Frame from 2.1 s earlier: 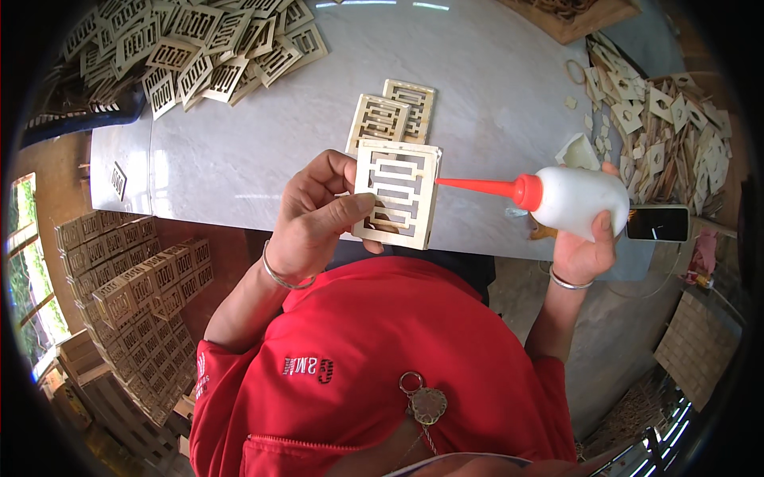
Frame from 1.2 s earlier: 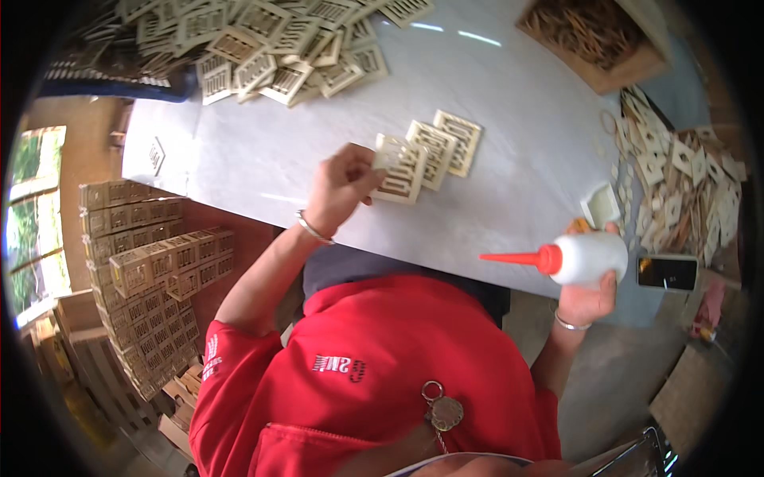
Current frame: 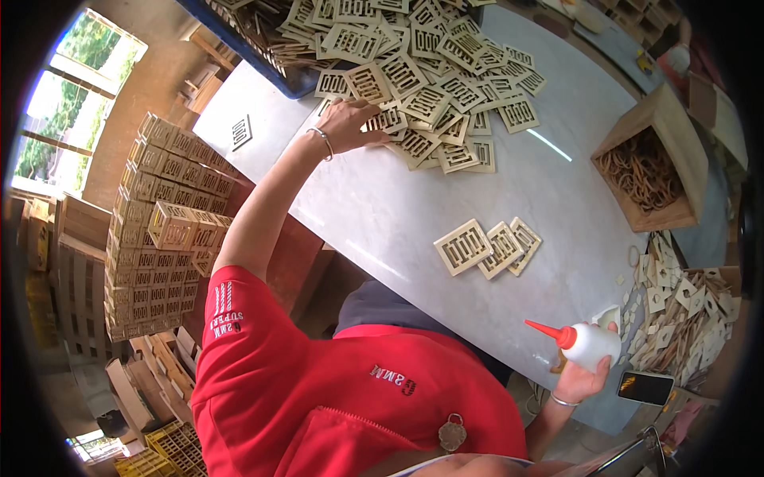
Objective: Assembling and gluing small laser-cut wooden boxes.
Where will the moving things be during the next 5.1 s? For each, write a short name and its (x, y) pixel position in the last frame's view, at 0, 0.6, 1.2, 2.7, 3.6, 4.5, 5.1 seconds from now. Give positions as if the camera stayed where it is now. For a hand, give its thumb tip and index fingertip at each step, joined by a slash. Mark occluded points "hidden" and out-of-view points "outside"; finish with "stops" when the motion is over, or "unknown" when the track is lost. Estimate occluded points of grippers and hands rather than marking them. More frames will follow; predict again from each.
white glue bottle with red nozzle: (589, 345) (591, 329) (587, 343) (588, 333) (597, 347) (582, 364) (591, 329)
slotted wooden panel: (382, 119) (435, 198) (415, 323) (492, 305) (491, 299) (495, 290) (496, 302)
left hand: (385, 134)/(377, 112) (413, 202)/(419, 178) (411, 314)/(419, 307) (474, 307)/(474, 297) (473, 297)/(476, 289) (474, 290)/(476, 278) (477, 304)/(476, 294)
right hand: (611, 359)/(613, 323) (615, 351)/(618, 309) (612, 357)/(611, 320) (603, 350)/(632, 312) (616, 361)/(632, 329) (598, 384)/(620, 339) (607, 350)/(635, 307)

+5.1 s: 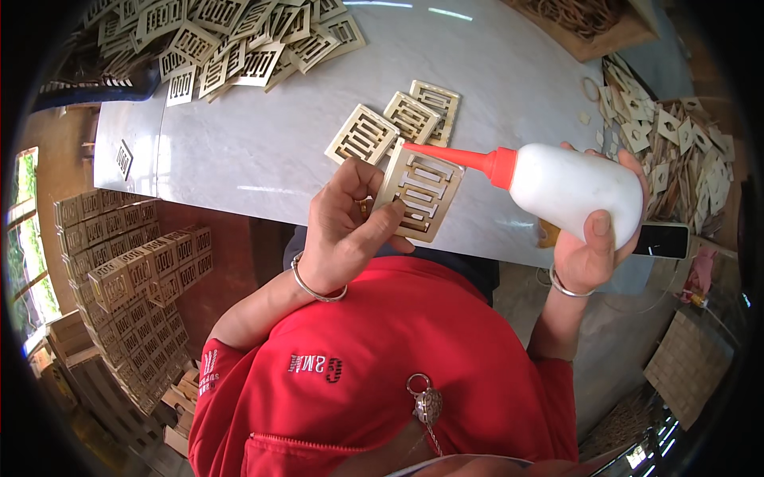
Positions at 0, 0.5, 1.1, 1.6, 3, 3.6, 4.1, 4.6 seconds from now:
white glue bottle with red nozzle: (568, 191) (627, 224) (596, 289) (585, 285) (603, 229) (613, 227) stops
slotted wooden panel: (419, 192) (428, 191) (479, 203) (479, 203) (479, 203) (479, 203) (451, 207) (465, 196)
orange cloth: (547, 234) (547, 234) (570, 226) (597, 240) (562, 237) (575, 221) stops
square wooden plate with a hole: hidden hidden hidden hidden (630, 188) (634, 157) (636, 136) (525, 140)
left hand: (396, 205)/(389, 192) (406, 198)/(403, 188) (537, 230)/(571, 222) (594, 254)/(607, 224) (551, 245)/(568, 223) (560, 247)/(570, 221) (415, 234)/(433, 206) (465, 210)/(459, 190)
right hand: (604, 215)/(622, 145) (654, 248)/(649, 205) (613, 303)/(608, 281) (603, 297)/(594, 278) (616, 239)/(616, 233) (618, 154)/(625, 145) (631, 145)/(650, 131) (516, 163)/(547, 119)

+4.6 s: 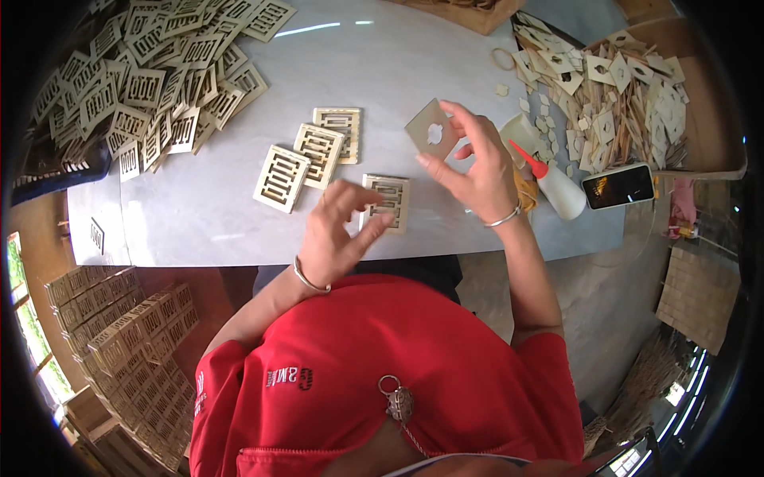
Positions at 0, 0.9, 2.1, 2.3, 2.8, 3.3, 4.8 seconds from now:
slotted wooden panel: (282, 179) (282, 179) (282, 178) (279, 176) (336, 199) (358, 202) (359, 206)
square wooden plate with a hole: (434, 131) (420, 160) (396, 175) (398, 172) (392, 173) (387, 174) (383, 177)
left hand: (387, 217)/(377, 199) (377, 237)/(382, 217) (279, 187)/(256, 165) (274, 182)/(254, 170) (327, 193)/(314, 197) (358, 205)/(346, 197) (372, 213)/(356, 171)
right hand: (424, 157)/(445, 104) (434, 166)/(442, 163) (413, 176)/(421, 176) (410, 176)/(420, 176) (409, 176)/(416, 173) (407, 179)/(414, 179) (401, 186)/(404, 171)

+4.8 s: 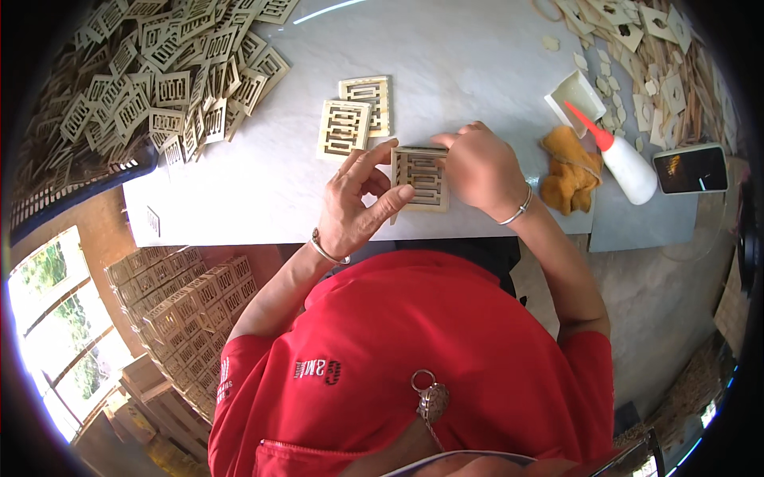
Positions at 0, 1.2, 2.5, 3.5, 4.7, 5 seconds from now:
slotted wooden panel: (344, 130) (501, 170) (454, 185) stops
left hand: (407, 189)/(390, 145) (428, 174)/(393, 98) (428, 149)/(417, 129) (432, 148)/(417, 130) (432, 147)/(419, 137) (430, 147)/(420, 136)
right hand: (443, 159)/(443, 142) (502, 200)/(493, 201) (457, 212)/(459, 208) (463, 212)/(465, 207) (461, 213)/(464, 186) (457, 212)/(461, 187)

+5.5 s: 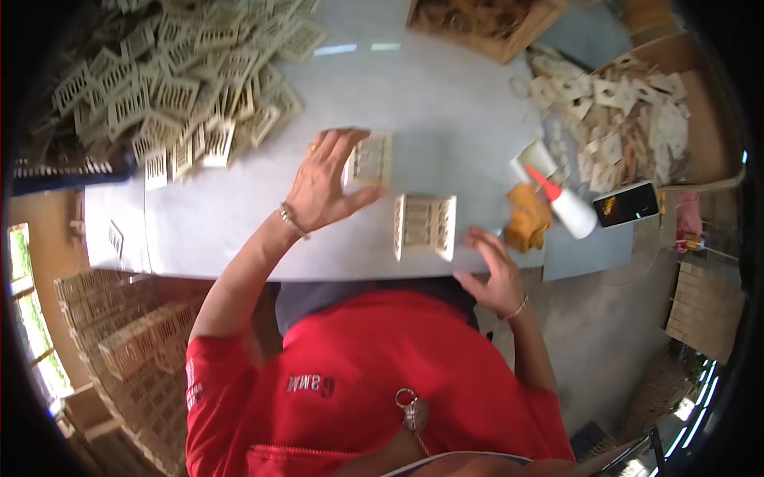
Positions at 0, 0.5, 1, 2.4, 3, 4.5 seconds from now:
slotted wooden panel: (369, 160) (392, 135) (443, 161) (424, 227) (424, 229) (411, 197)
left hand: (374, 190)/(364, 139) (387, 175)/(371, 122) (441, 210)/(429, 143) (399, 238)/(388, 214) (398, 239)/(388, 216) (372, 236)/(366, 187)
right hand: (458, 271)/(470, 238) (458, 220)/(471, 178) (431, 223)/(455, 152) (445, 264)/(421, 218) (451, 244)/(457, 198) (444, 238)/(442, 187)

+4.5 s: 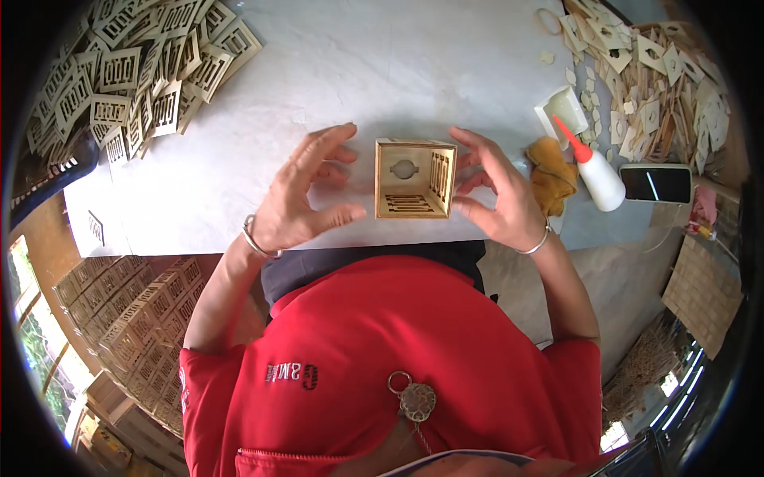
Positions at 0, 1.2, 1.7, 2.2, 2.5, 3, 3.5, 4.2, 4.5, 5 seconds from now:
slotted wooden panel: (380, 179) (358, 136) stops
slotted wooden panel: (443, 179) (426, 135) stops
slotted wooden panel: (414, 143) (394, 100) stops
slotted wooden panel: (411, 206) (392, 163) stops
square wooden plate with a hole: (405, 169) (387, 129) stops
tan rubber band: (548, 21) (548, 21) (548, 21) (468, 39) (440, 143) (369, 135) (392, 139) hidden hidden hidden
tan rubber band: hidden hidden hidden hidden hidden hidden hidden hidden outside (475, 9)
left hand: (362, 196)/(355, 132) (357, 174)/(354, 97) (334, 186)/(329, 100) (350, 107)/(324, 9) (397, 164)/(386, 157) (295, 155)/(286, 160) (343, 150)/(345, 140) (322, 149)/(323, 124) (303, 131)/(305, 114) (300, 124)/(300, 108)
right hand: (455, 198)/(456, 133) (421, 167)/(425, 98) (482, 103)/(487, 60) (492, 46)/(497, 41) (457, 132)/(484, 133) (452, 170)/(482, 169) (424, 155)/(426, 141) outside outside (495, 13)/(491, 10)

